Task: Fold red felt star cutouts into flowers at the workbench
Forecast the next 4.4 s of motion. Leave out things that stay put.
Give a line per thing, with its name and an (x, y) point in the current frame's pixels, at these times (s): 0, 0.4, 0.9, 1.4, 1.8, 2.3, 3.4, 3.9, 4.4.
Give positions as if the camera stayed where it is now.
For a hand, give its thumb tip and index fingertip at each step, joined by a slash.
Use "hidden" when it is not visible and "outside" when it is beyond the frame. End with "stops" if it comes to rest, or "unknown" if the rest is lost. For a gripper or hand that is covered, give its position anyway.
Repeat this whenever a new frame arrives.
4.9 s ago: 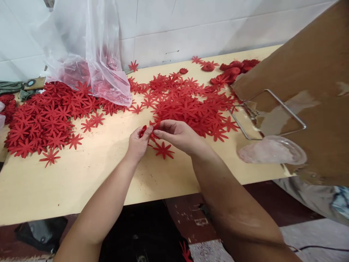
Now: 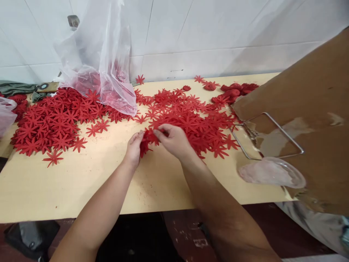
left hand: (144, 130)/(145, 135) (141, 131)/(146, 131) (154, 135)/(151, 135) (152, 137)/(150, 138) (148, 136)/(147, 137) (149, 135)/(149, 138) (147, 144)/(147, 131) (152, 136)/(153, 132) (151, 137)/(150, 134)
right hand: (153, 130)/(155, 134) (151, 134)/(155, 124) (155, 126)/(160, 134) (161, 125)/(163, 135) (179, 115)/(180, 113) (161, 125)/(166, 136) (177, 121)/(182, 112) (146, 143)/(148, 130) (155, 135)/(156, 134)

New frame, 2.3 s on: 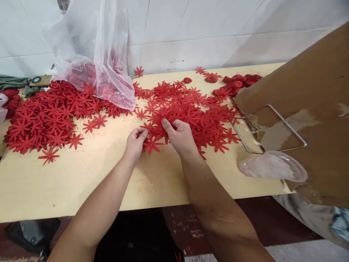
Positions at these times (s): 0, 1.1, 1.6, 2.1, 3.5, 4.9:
left hand: (148, 131)/(147, 133) (146, 139)/(146, 126) (150, 131)/(151, 127) (150, 133)/(149, 130) (154, 131)/(152, 136) (155, 131)/(149, 133)
right hand: (160, 119)/(165, 130) (176, 115)/(181, 105) (144, 139)/(147, 125) (154, 131)/(155, 129) (152, 133)/(153, 132) (159, 128)/(162, 138)

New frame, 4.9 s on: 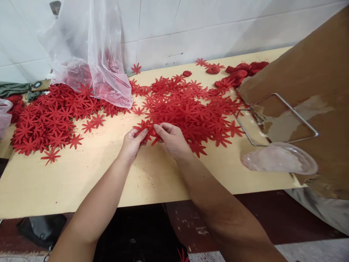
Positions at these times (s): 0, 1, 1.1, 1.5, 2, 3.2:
left hand: (151, 129)/(146, 131) (145, 125)/(143, 131) (144, 126)/(144, 130) (147, 129)/(145, 128) (148, 129)/(145, 130) (151, 129)/(147, 132)
right hand: (153, 125)/(159, 135) (147, 129)/(153, 130) (151, 126)/(156, 128) (165, 117)/(172, 122) (152, 128)/(157, 128) (152, 127)/(154, 123)

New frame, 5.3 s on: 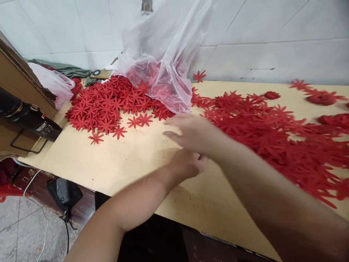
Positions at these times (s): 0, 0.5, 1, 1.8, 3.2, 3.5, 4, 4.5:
bunch of red felt stars: (200, 156) (206, 155) hidden hidden (201, 140) (200, 140) (209, 139) (204, 137)
red felt star cutout: (134, 122) (129, 125) (140, 125) (170, 125) hidden hidden hidden hidden
red felt star cutout: (118, 132) (114, 131) (111, 129) hidden hidden hidden hidden hidden
left hand: (210, 157)/(212, 159) (211, 159)/(216, 156) (211, 166)/(215, 164) (199, 144)/(207, 150) (198, 133)/(202, 136) (198, 132)/(201, 139) (207, 134)/(208, 134) (201, 133)/(202, 131)
right hand: (166, 131)/(164, 127) (115, 133)/(116, 128) (117, 131)/(109, 126) (158, 128)/(161, 129) (205, 130)/(204, 125) (201, 135)/(198, 131) (212, 130)/(217, 129) (203, 133)/(203, 127)

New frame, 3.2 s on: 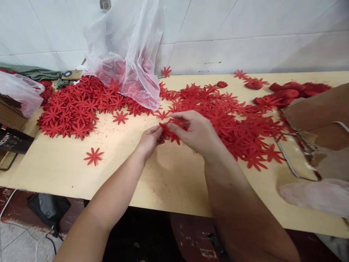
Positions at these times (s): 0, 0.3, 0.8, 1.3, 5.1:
bunch of red felt stars: (168, 132) (168, 132) (174, 131) (170, 130) (156, 136)
red felt star cutout: (120, 117) (120, 117) (120, 117) (120, 117) (130, 110)
left hand: (165, 126)/(168, 128) (165, 125)/(168, 131) (171, 126)/(173, 126) (167, 126)/(168, 124) (149, 119)/(159, 121)
right hand: (169, 123)/(169, 118) (168, 128)/(166, 125) (175, 122)/(179, 121) (169, 126)/(168, 121) (124, 116)/(130, 107)

